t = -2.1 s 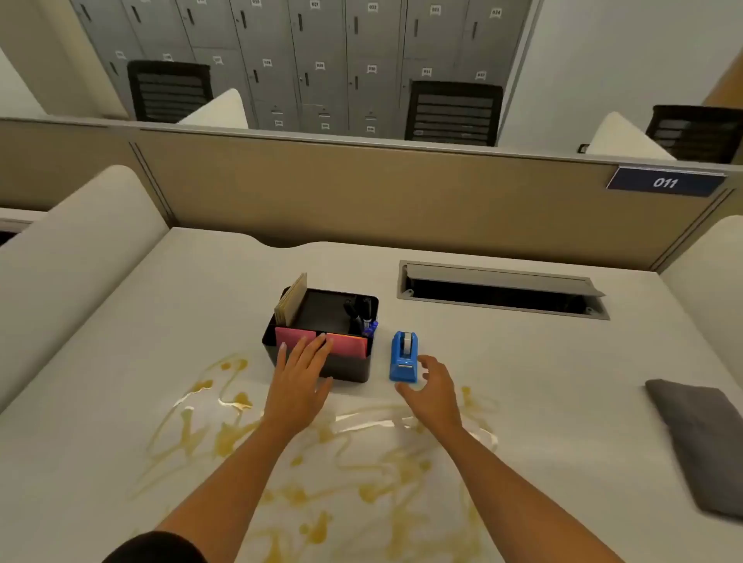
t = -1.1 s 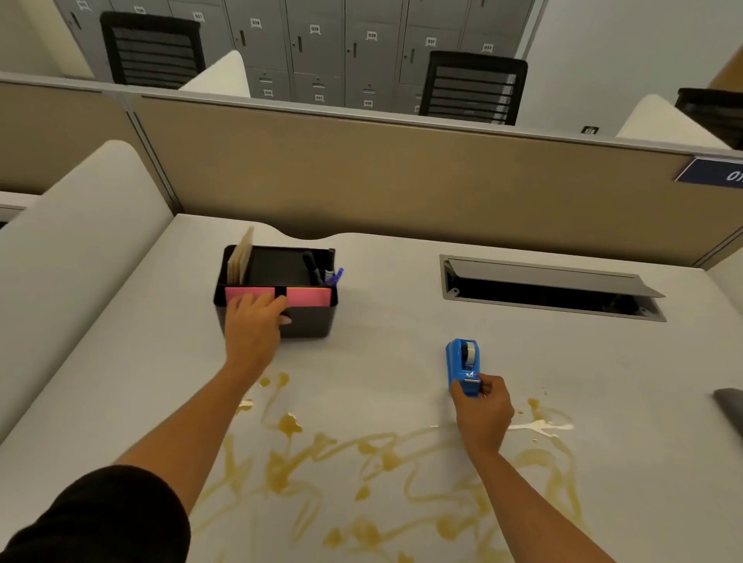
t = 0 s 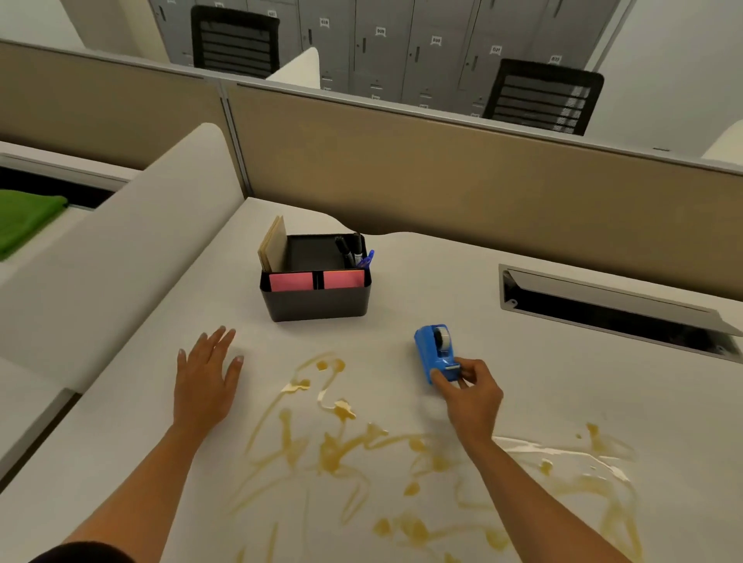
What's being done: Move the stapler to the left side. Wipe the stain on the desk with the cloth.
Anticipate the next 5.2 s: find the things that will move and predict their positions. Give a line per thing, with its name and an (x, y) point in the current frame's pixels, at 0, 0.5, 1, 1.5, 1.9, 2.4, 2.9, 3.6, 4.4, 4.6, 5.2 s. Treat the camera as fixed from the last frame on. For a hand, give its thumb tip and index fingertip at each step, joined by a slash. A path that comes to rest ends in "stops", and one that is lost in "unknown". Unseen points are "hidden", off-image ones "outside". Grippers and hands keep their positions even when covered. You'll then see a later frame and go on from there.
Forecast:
blue tape dispenser: (438, 353) (265, 341) (256, 340) stops
gray cloth: outside outside outside outside outside outside outside outside (703, 553) (652, 463) (655, 528)
left hand: (236, 357)/(229, 334) (225, 384)/(216, 361) (226, 382)/(216, 358) (246, 373)/(239, 348) (435, 419)/(431, 390) (597, 491)/(573, 440) (650, 506)/(623, 452) (657, 540)/(647, 494) (567, 507)/(552, 457) (553, 507)/(542, 457) (541, 497)/(528, 449)
right hand: (433, 374)/(452, 366) (262, 364)/(280, 349) (249, 361)/(267, 344) (337, 394)/(346, 356) (472, 454)/(481, 414) (691, 527)/(697, 488) outside outside (714, 519)/(728, 499) (660, 437)/(668, 418) outside/(642, 523)

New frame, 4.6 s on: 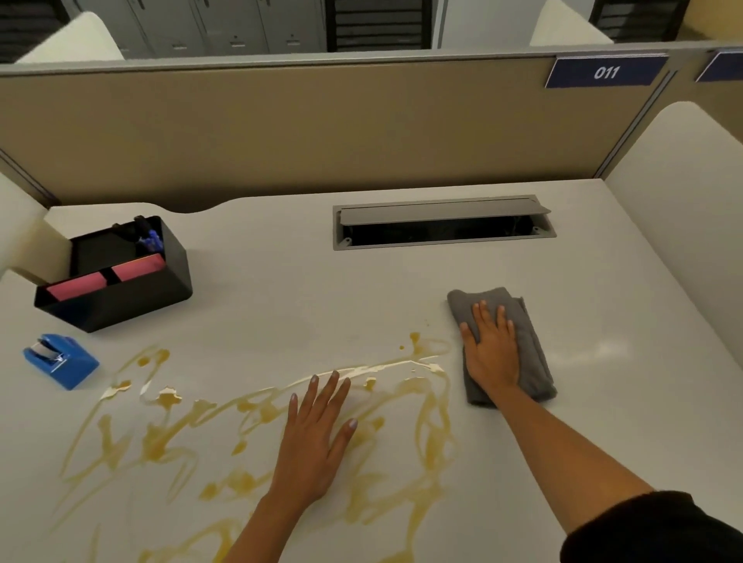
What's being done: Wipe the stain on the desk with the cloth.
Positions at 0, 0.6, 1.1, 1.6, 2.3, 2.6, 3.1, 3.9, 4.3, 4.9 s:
gray cloth: (500, 346) (494, 402) (428, 346) (479, 361) (491, 392) (455, 448) (416, 387) (394, 417) (473, 484) (440, 477)
left hand: (352, 419)/(346, 378) (332, 415)/(328, 376) (344, 416)/(342, 377) (317, 446)/(316, 405) (355, 453)/(352, 410) (374, 458)/(371, 413) (303, 496)/(299, 447) (258, 510)/(259, 460) (273, 520)/(274, 470) (244, 557)/(240, 505)
right hand: (464, 325)/(478, 306) (471, 438)/(447, 404) (396, 364)/(378, 340) (452, 378)/(431, 356) (458, 416)/(436, 391) (442, 495)/(407, 474) (381, 409)/(365, 384) (386, 455)/(344, 440) (459, 526)/(414, 501) (429, 516)/(384, 490)

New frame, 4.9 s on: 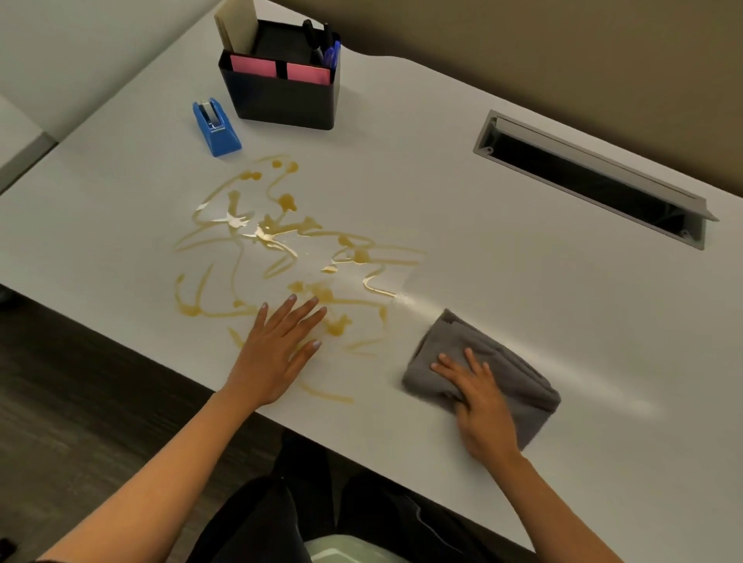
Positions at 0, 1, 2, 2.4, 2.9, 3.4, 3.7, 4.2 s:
gray cloth: (482, 378) (380, 372) (447, 340) (406, 259) (457, 297) (425, 349) (442, 299) (404, 341)
left hand: (315, 340)/(322, 307) (247, 315)/(238, 278) (259, 317)/(249, 278) (262, 319)/(255, 280) (263, 321)/(255, 281) (264, 320)/(255, 280) (264, 321)/(256, 280) (233, 303)/(237, 268)
right hand: (458, 399)/(435, 361) (341, 385)/(327, 345) (425, 345)/(410, 314) (370, 253)/(366, 230) (432, 288)/(421, 265) (411, 373)/(379, 353) (415, 288)/(404, 265) (387, 353)/(356, 324)

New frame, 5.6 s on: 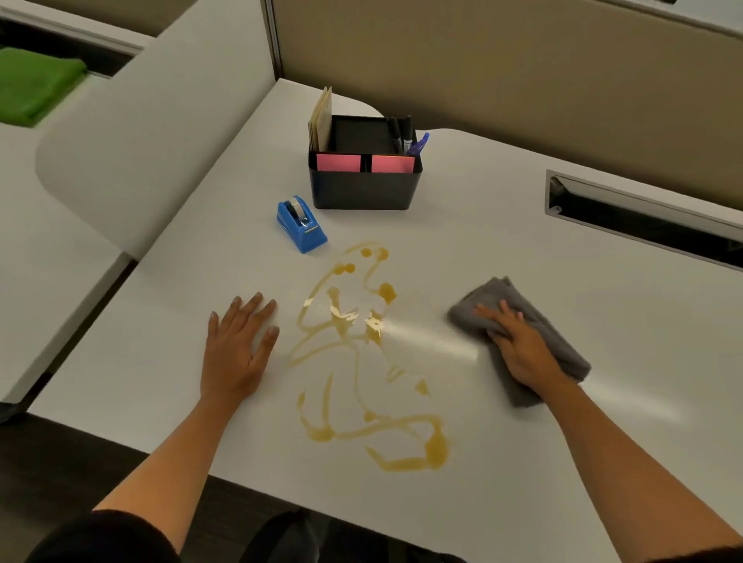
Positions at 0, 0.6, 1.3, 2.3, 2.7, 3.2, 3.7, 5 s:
gray cloth: (519, 338) (482, 305) (433, 331) (461, 294) (380, 280) (425, 324) (330, 329) (403, 404)
left hand: (271, 325)/(273, 301) (273, 326)/(272, 301) (273, 325)/(272, 300) (270, 326)/(271, 300) (272, 325)/(260, 292) (262, 331)/(254, 298) (233, 370)/(230, 337) (237, 371)/(230, 339)
right hand: (492, 326)/(478, 304) (456, 285)/(452, 265) (424, 347)/(387, 328) (436, 274)/(423, 263) (349, 277)/(334, 254) (420, 342)/(381, 330) (310, 347)/(281, 338) (393, 439)/(349, 429)

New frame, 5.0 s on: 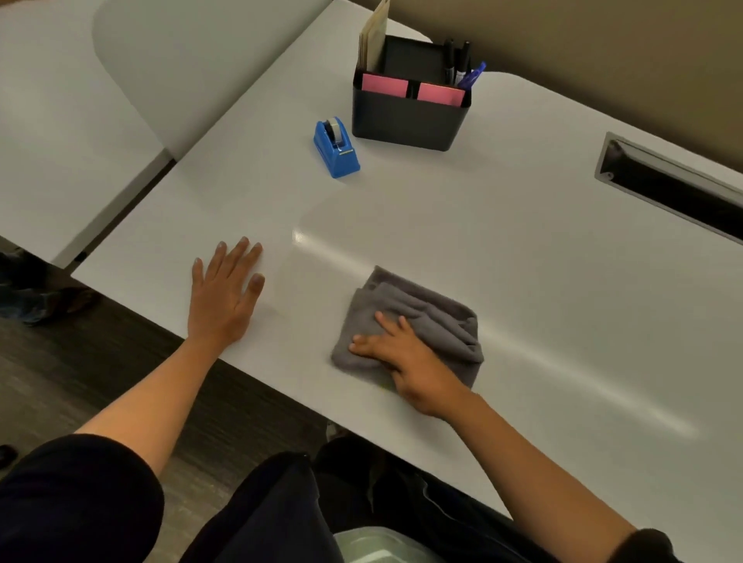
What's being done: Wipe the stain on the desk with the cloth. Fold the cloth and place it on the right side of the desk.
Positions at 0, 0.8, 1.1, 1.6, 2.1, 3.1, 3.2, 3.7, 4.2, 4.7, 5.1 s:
gray cloth: (409, 332) (489, 423) (563, 409) (576, 438) (580, 433) (583, 443) (581, 444) (591, 441) (687, 468) outside outside
left hand: (257, 272)/(254, 245) (258, 275)/(256, 248) (351, 300)/(357, 274) (487, 378)/(476, 355) (488, 341)/(477, 336) (456, 412)/(458, 407) (455, 416)/(456, 411) (500, 401)/(513, 367) (549, 380)/(557, 351) (684, 428)/(687, 405) outside
right hand: (393, 362)/(353, 344) (455, 449)/(417, 436) (507, 407)/(472, 386) (553, 447)/(556, 411) (610, 399)/(605, 398) (569, 476)/(604, 479) (566, 478)/(600, 479) (514, 388)/(510, 352) (621, 423)/(616, 394) outside outside

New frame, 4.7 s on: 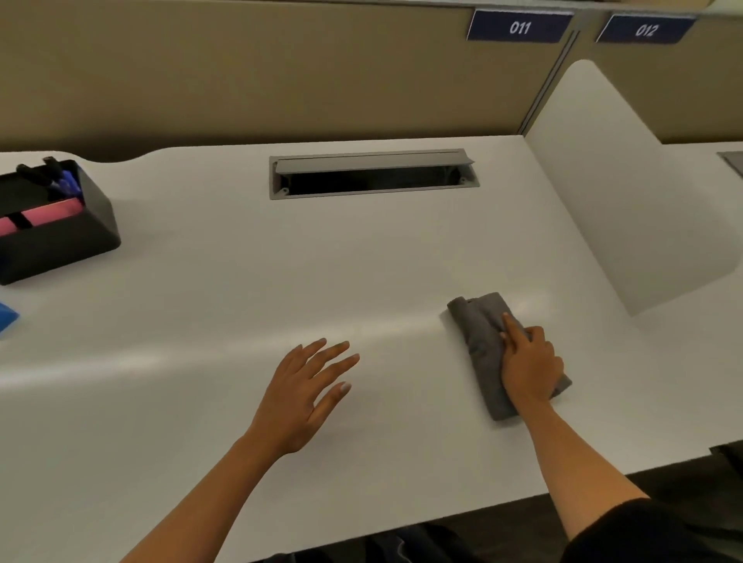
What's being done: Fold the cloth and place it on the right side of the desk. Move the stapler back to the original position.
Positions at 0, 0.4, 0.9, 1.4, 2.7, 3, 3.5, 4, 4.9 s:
blue tape dispenser: (5, 317) (5, 317) (5, 317) (5, 317) (5, 317) (5, 317) (5, 317) outside (239, 266)
gray cloth: (503, 353) (547, 284) (551, 275) (554, 271) (528, 253) stops
left hand: (344, 381)/(355, 355) (422, 344)/(430, 324) (464, 318)/(467, 302) (463, 322)/(464, 304) (191, 401)/(191, 371) (83, 419)/(85, 390) outside outside (104, 263)/(57, 221)
right hand: (509, 333)/(509, 319) (559, 265)/(561, 248) (559, 261)/(571, 246) (530, 268)/(542, 246) (246, 385)/(240, 351) (132, 395)/(130, 358) outside outside/(2, 294) (219, 283)/(234, 270)

